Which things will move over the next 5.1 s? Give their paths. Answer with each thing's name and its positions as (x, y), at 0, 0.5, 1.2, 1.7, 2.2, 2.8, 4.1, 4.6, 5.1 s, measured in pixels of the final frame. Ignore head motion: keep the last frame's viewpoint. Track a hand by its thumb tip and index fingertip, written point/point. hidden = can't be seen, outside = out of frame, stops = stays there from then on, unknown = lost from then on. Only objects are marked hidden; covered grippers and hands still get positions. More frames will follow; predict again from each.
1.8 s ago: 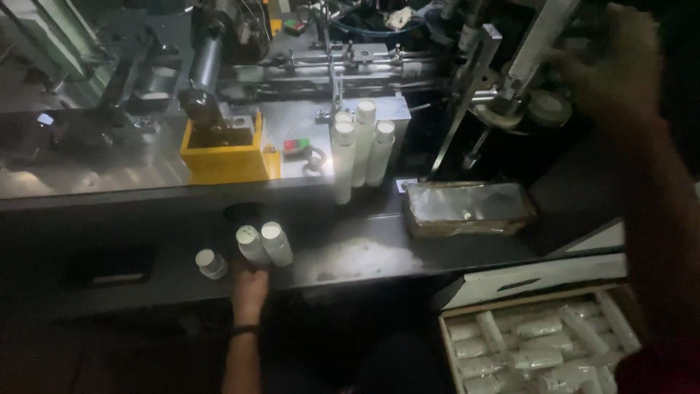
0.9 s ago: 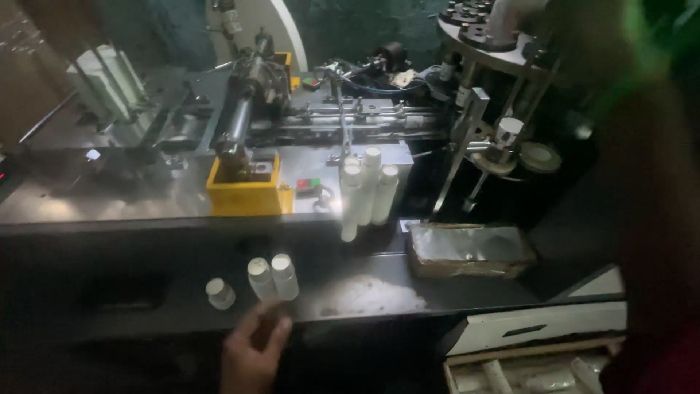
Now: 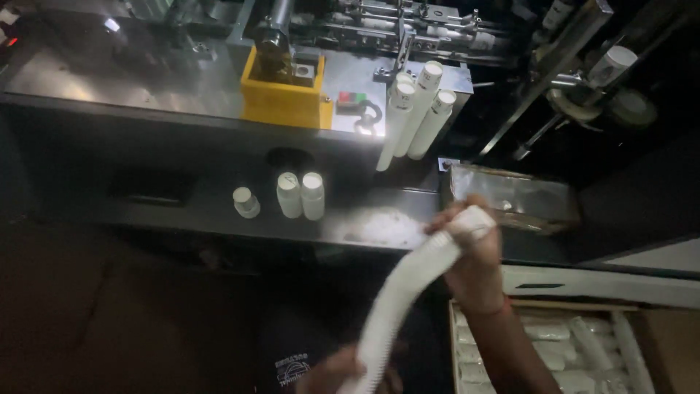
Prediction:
long white paper cup stack: (402, 287) (361, 290) (349, 330) (337, 334) (372, 334) (355, 345) hidden (390, 280) (355, 321)
left hand: (361, 353)/(395, 351) (348, 292)/(375, 310) (336, 291)/(358, 296) (327, 310)/(345, 309) unknown
right hand: (464, 234)/(468, 204) (381, 270)/(371, 238) (357, 256)/(353, 240) (341, 208)/(349, 176) (394, 348)/(367, 314) (365, 260)/(369, 245) (394, 260)/(403, 231) (408, 273)/(410, 248) (385, 238)/(397, 216)

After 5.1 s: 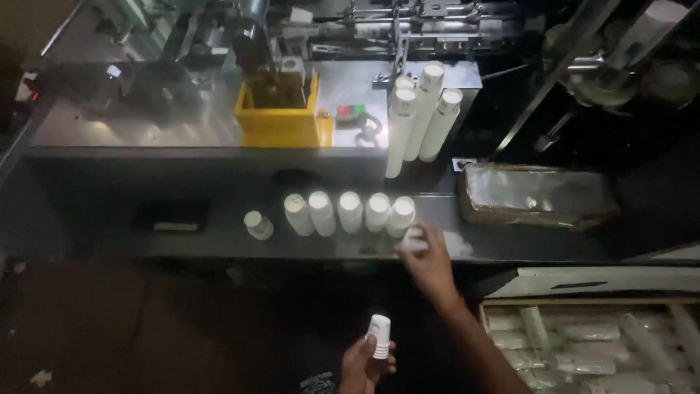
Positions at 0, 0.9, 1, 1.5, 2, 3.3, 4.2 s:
long white paper cup stack: (378, 336) (374, 344) (376, 331) (317, 307) hidden hidden hidden
tall white paper cup stack: (440, 126) (440, 126) (440, 126) (440, 126) (440, 126) (453, 126) (436, 340)
few nested white paper cups: hidden (439, 222) (422, 228) hidden hidden hidden hidden
left hand: (372, 333)/(382, 330) (375, 340)/(381, 342) (377, 332)/(382, 332) (326, 308)/(315, 292) (278, 220)/(263, 216) (394, 291)/(392, 280) (419, 378)/(438, 368)
right hand: (399, 250)/(410, 225) (422, 225)/(440, 209) (413, 238)/(426, 223) (402, 227)/(412, 202) (410, 286)/(421, 261) (434, 173)/(451, 150) (438, 345)/(428, 309)

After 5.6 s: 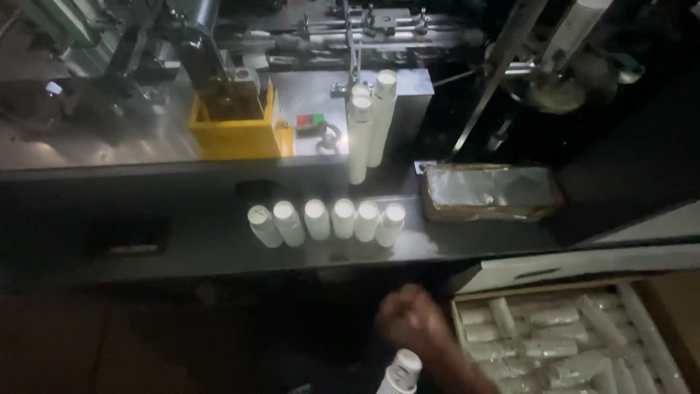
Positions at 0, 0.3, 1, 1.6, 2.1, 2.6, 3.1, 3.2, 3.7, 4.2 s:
tall white paper cup stack: hidden (406, 369) (383, 334) (382, 342) (374, 335) (218, 237) stops
few nested white paper cups: hidden hidden hidden (426, 222) (434, 240) hidden hidden hidden hidden hidden
clear plastic sleeve: hidden hidden hidden hidden hidden hidden (454, 182) (454, 187) (416, 266) (382, 279)
right hand: (403, 321)/(405, 296) (417, 389)/(396, 346) (389, 311)/(387, 286) (409, 231)/(416, 213) (415, 255)/(433, 236) (406, 253)/(407, 232) (463, 185)/(468, 179) (471, 187)/(464, 183) (446, 236)/(434, 233) (387, 305)/(382, 284)

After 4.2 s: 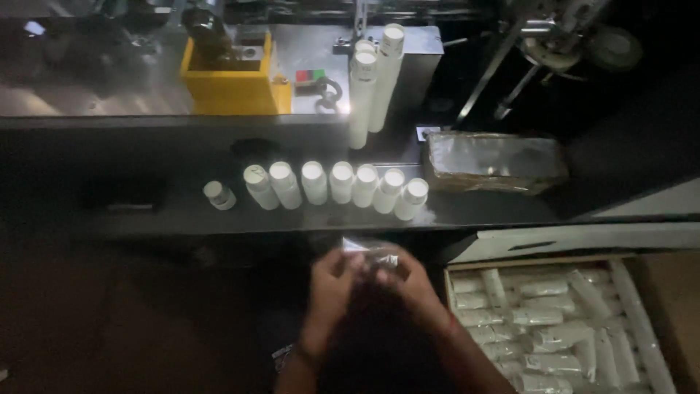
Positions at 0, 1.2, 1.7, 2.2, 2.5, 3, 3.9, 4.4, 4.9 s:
short white paper cup stack: (411, 198) (411, 198) (339, 303) (346, 353) (347, 362) hidden hidden hidden hidden
clear plastic sleeve: (370, 255) (444, 219) (335, 304) (348, 334) (349, 358) hidden hidden hidden hidden
clear plastic sleeve: hidden hidden hidden hidden hidden hidden (358, 289) (325, 299) (334, 315)
left hand: (360, 259)/(363, 258) (378, 203)/(396, 208) (360, 298)/(367, 296) (354, 326)/(356, 330) (354, 328)/(355, 332) (357, 324)/(356, 325) (361, 301)/(364, 274) (310, 276)/(319, 268) (327, 295)/(332, 292)
right hand: (374, 282)/(369, 260) (430, 186)/(422, 193) (377, 305)/(383, 295) (367, 290)/(368, 283) (349, 371)/(337, 337) (468, 210)/(467, 187) (364, 275)/(353, 265) (330, 355)/(326, 345) (345, 297)/(337, 296)

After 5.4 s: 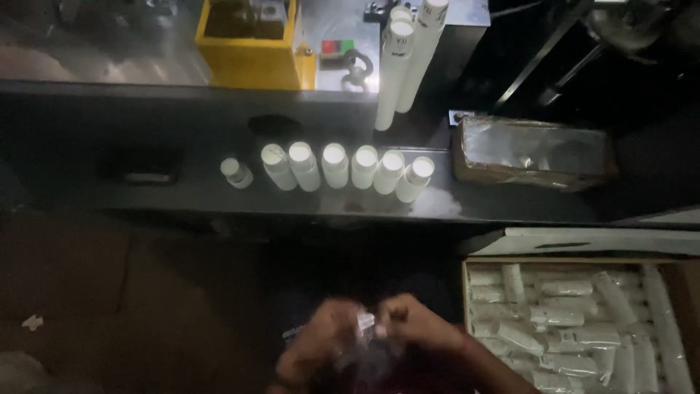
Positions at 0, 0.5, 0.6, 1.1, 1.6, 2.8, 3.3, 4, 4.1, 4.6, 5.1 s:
short white paper cup stack: (413, 180) (413, 180) (397, 202) (323, 303) (384, 350) hidden hidden hidden hidden hidden hidden
clear plastic sleeve: (366, 341) (445, 237) (441, 215) (331, 301) (393, 328) hidden hidden hidden hidden hidden hidden
clear plastic sleeve: hidden hidden hidden hidden hidden (375, 305) (390, 270) (386, 301) (385, 304) (376, 306) (379, 331)
left hand: (357, 301)/(358, 313) (395, 193)/(408, 201) (394, 172)/(405, 178) (391, 283)/(392, 269) (392, 329)/(391, 321) (378, 290)/(371, 276) (391, 272)/(381, 242) (379, 280)/(379, 295) (373, 282)/(378, 282) (366, 289)/(372, 268) (354, 297)/(365, 308)
right hand: (376, 330)/(384, 337) (457, 179)/(442, 182) (460, 149)/(438, 149) (380, 320)/(380, 307) (420, 266)/(425, 265) (461, 309)/(452, 301) (392, 287)/(389, 277) (388, 286)/(381, 276) (386, 287)/(377, 282) (380, 299)/(370, 296) (381, 325)/(380, 334)

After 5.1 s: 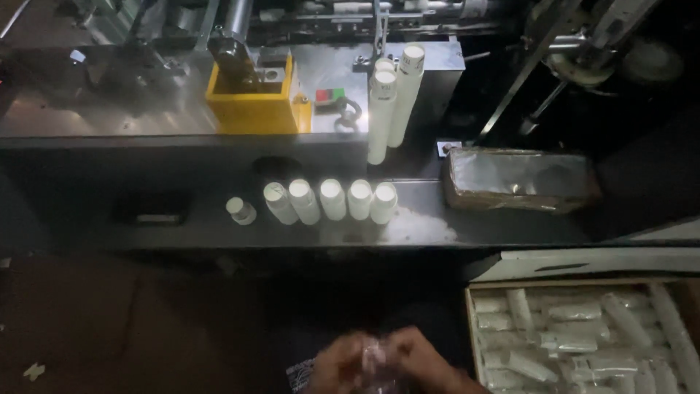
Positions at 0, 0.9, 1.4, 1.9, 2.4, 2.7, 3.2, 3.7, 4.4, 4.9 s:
short white paper cup stack: (383, 202) (370, 254) (354, 366) (387, 361) hidden hidden hidden hidden hidden hidden
clear plastic sleeve: (376, 361) (376, 259) (355, 349) (386, 359) hidden hidden hidden hidden hidden hidden
clear plastic sleeve: hidden hidden hidden hidden hidden (486, 171) (402, 315) (369, 303) (364, 368) (378, 208)
left hand: (352, 327)/(362, 339) (357, 253)/(365, 250) (355, 316)/(364, 320) (386, 336)/(383, 337) (391, 343)/(390, 341) (384, 339)/(382, 336) (397, 311)/(389, 289) (350, 297)/(354, 285) (355, 345)/(356, 359) (324, 194)/(334, 195)
right hand: (377, 354)/(378, 365) (378, 231)/(384, 234) (371, 375)/(378, 363) (381, 370)/(378, 342) (499, 205)/(503, 192) (497, 177)/(504, 165) (403, 291)/(402, 277) (363, 328)/(362, 305) (370, 343)/(373, 360) (367, 156)/(358, 161)

